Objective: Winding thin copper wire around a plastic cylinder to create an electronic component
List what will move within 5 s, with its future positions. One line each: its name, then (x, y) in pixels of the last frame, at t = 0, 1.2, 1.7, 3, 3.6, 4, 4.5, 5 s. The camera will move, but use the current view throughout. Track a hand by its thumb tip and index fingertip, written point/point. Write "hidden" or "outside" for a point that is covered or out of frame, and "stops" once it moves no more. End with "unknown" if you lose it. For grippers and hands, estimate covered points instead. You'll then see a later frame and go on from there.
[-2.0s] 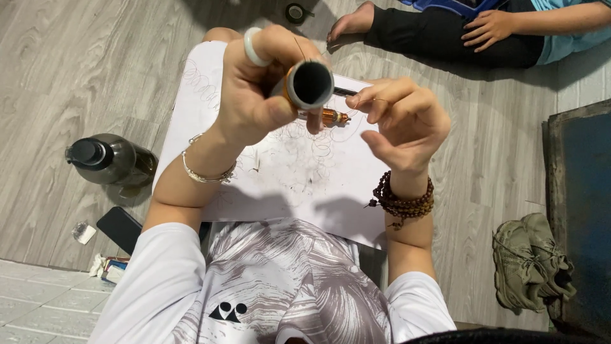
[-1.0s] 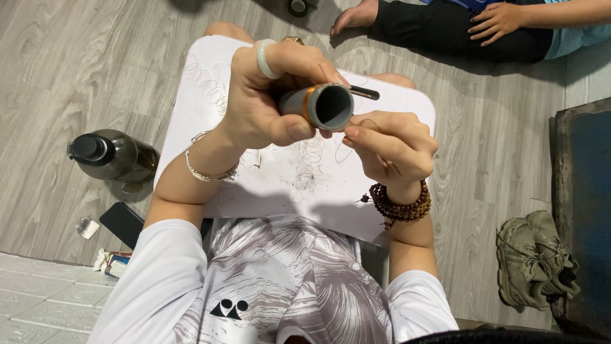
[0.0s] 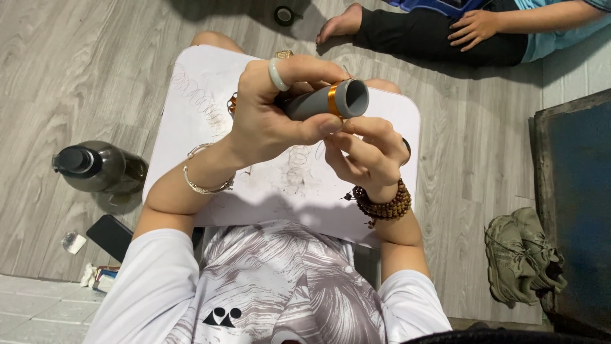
gray plastic tube wound with copper wire: (323, 102) (325, 86) (322, 67) (330, 90) (322, 114) (310, 88) (319, 94) (324, 88)
left hand: (339, 118)/(343, 82) (343, 97)/(346, 73) (331, 73)/(339, 57) (343, 107)/(346, 73) (339, 129)/(348, 102) (333, 103)/(332, 85) (342, 110)/(344, 82) (345, 100)/(349, 69)
right hand: (333, 133)/(336, 139) (333, 107)/(349, 105) (353, 100)/(352, 95) (371, 103)/(369, 84) (332, 113)/(332, 104) (337, 100)/(338, 92) (347, 104)/(342, 89) (347, 104)/(346, 99)

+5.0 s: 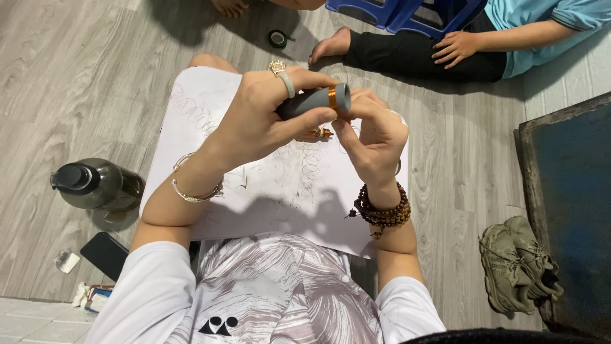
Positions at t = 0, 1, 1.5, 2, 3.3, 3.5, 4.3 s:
gray plastic tube wound with copper wire: (313, 102) (304, 91) (304, 92) (313, 113) (317, 143) stops
left hand: (333, 112)/(335, 84) (315, 95)/(326, 57) (311, 99)/(330, 63) (322, 125)/(340, 85) (332, 153)/(323, 125) (330, 152)/(321, 125) (325, 141)/(332, 127)
right hand: (335, 116)/(334, 112) (337, 120)/(328, 125) (329, 119)/(324, 123) (335, 107)/(334, 112) (339, 120)/(336, 120) stops

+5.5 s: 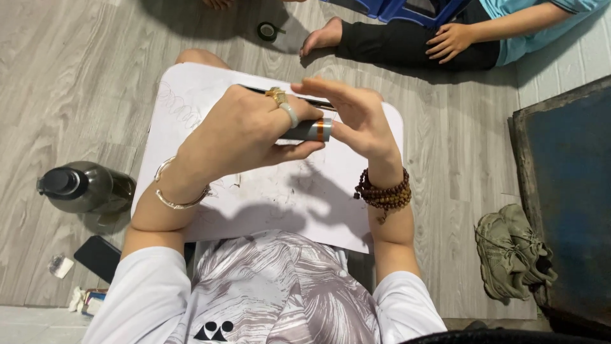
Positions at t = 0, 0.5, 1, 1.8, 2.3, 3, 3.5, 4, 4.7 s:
gray plastic tube wound with copper wire: (302, 131) (305, 138) (307, 144) (300, 144) (295, 122) (288, 94) (296, 74) (288, 82) (285, 82)
left hand: (320, 140)/(311, 118) (322, 151)/(315, 118) (323, 160)/(316, 124) (316, 167)/(308, 131) (318, 139)/(292, 120) (299, 104)/(317, 76) (302, 78)/(319, 44) (296, 87)/(311, 65) (301, 86)/(315, 67)
right hand: (320, 121)/(306, 85) (318, 118)/(316, 120) (323, 121)/(320, 122) (316, 117)/(311, 120) (314, 127)/(308, 106) (321, 112)/(319, 117) (321, 111)/(317, 118) (321, 117)/(316, 124) (318, 121)/(313, 127)

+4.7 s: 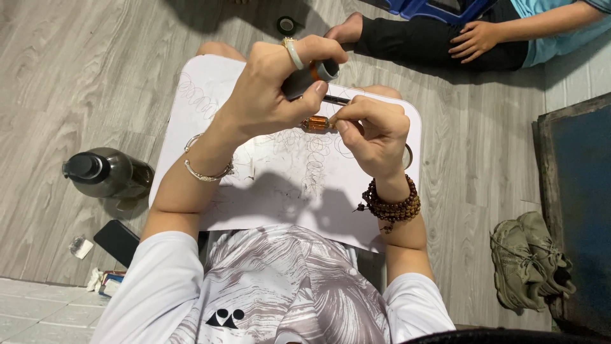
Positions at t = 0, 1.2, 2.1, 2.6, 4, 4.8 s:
gray plastic tube wound with copper wire: (306, 78) (305, 78) (303, 82) (303, 82) (309, 73) (297, 66)
left hand: (322, 83)/(338, 63) (318, 93)/(343, 65) (314, 87)/(336, 65) (309, 90)/(338, 63) (323, 79)/(328, 52) (316, 73)/(316, 44)
right hand: (338, 118)/(332, 125) (334, 124)/(331, 133) (328, 123)/(326, 130) (330, 124)/(327, 129) (339, 108)/(335, 112) (348, 95)/(346, 79)

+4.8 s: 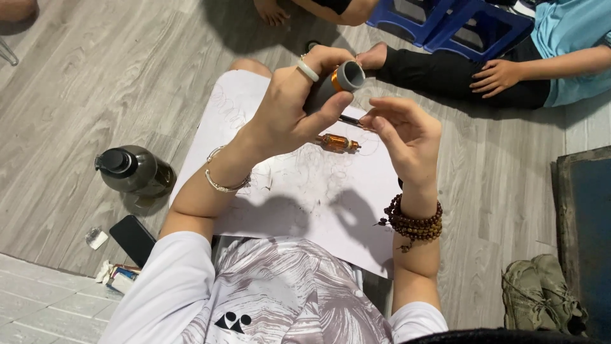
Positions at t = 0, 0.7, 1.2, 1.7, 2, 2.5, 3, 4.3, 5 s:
gray plastic tube wound with copper wire: (331, 87) (334, 87) (318, 67) (296, 54) (287, 46) (297, 41) (329, 48) (346, 95) (341, 99)
left hand: (348, 94)/(351, 69) (352, 92)/(357, 66) (338, 76)/(337, 45) (314, 61)/(312, 21) (300, 51)/(304, 19) (305, 47)/(312, 31) (341, 51)/(350, 36) (361, 101)/(371, 73) (354, 107)/(348, 83)
right hand: (373, 118)/(372, 103) (368, 120)/(369, 113) (386, 125)/(382, 128) (419, 120)/(413, 123) (433, 119)/(435, 123) (447, 113)/(448, 112) (437, 118)/(439, 118) (371, 127)/(368, 123) (363, 128)/(359, 129)

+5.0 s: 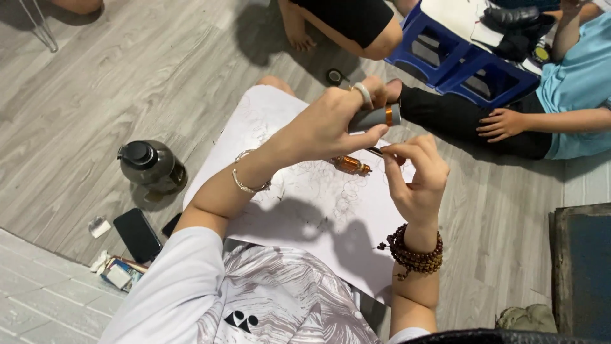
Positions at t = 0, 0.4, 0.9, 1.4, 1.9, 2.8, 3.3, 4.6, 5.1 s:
gray plastic tube wound with copper wire: (373, 118) (372, 119) (372, 125) (371, 145) (366, 162) (365, 174) (371, 172) (375, 135) (375, 129)
left hand: (385, 126)/(382, 105) (392, 128)/(389, 105) (384, 138)/(381, 113) (379, 162)/(368, 137) (373, 176)/(354, 157) (371, 189)/(356, 164) (381, 186)/(381, 164) (390, 152)/(393, 124) (389, 148)/(389, 118)
right hand: (386, 147)/(383, 148) (382, 148)/(378, 148) (390, 149)/(387, 149) (387, 151)/(385, 153) (390, 151)/(387, 153) (382, 160)/(383, 161) (382, 159)/(384, 162) (405, 150)/(409, 144) (409, 156)/(418, 148)

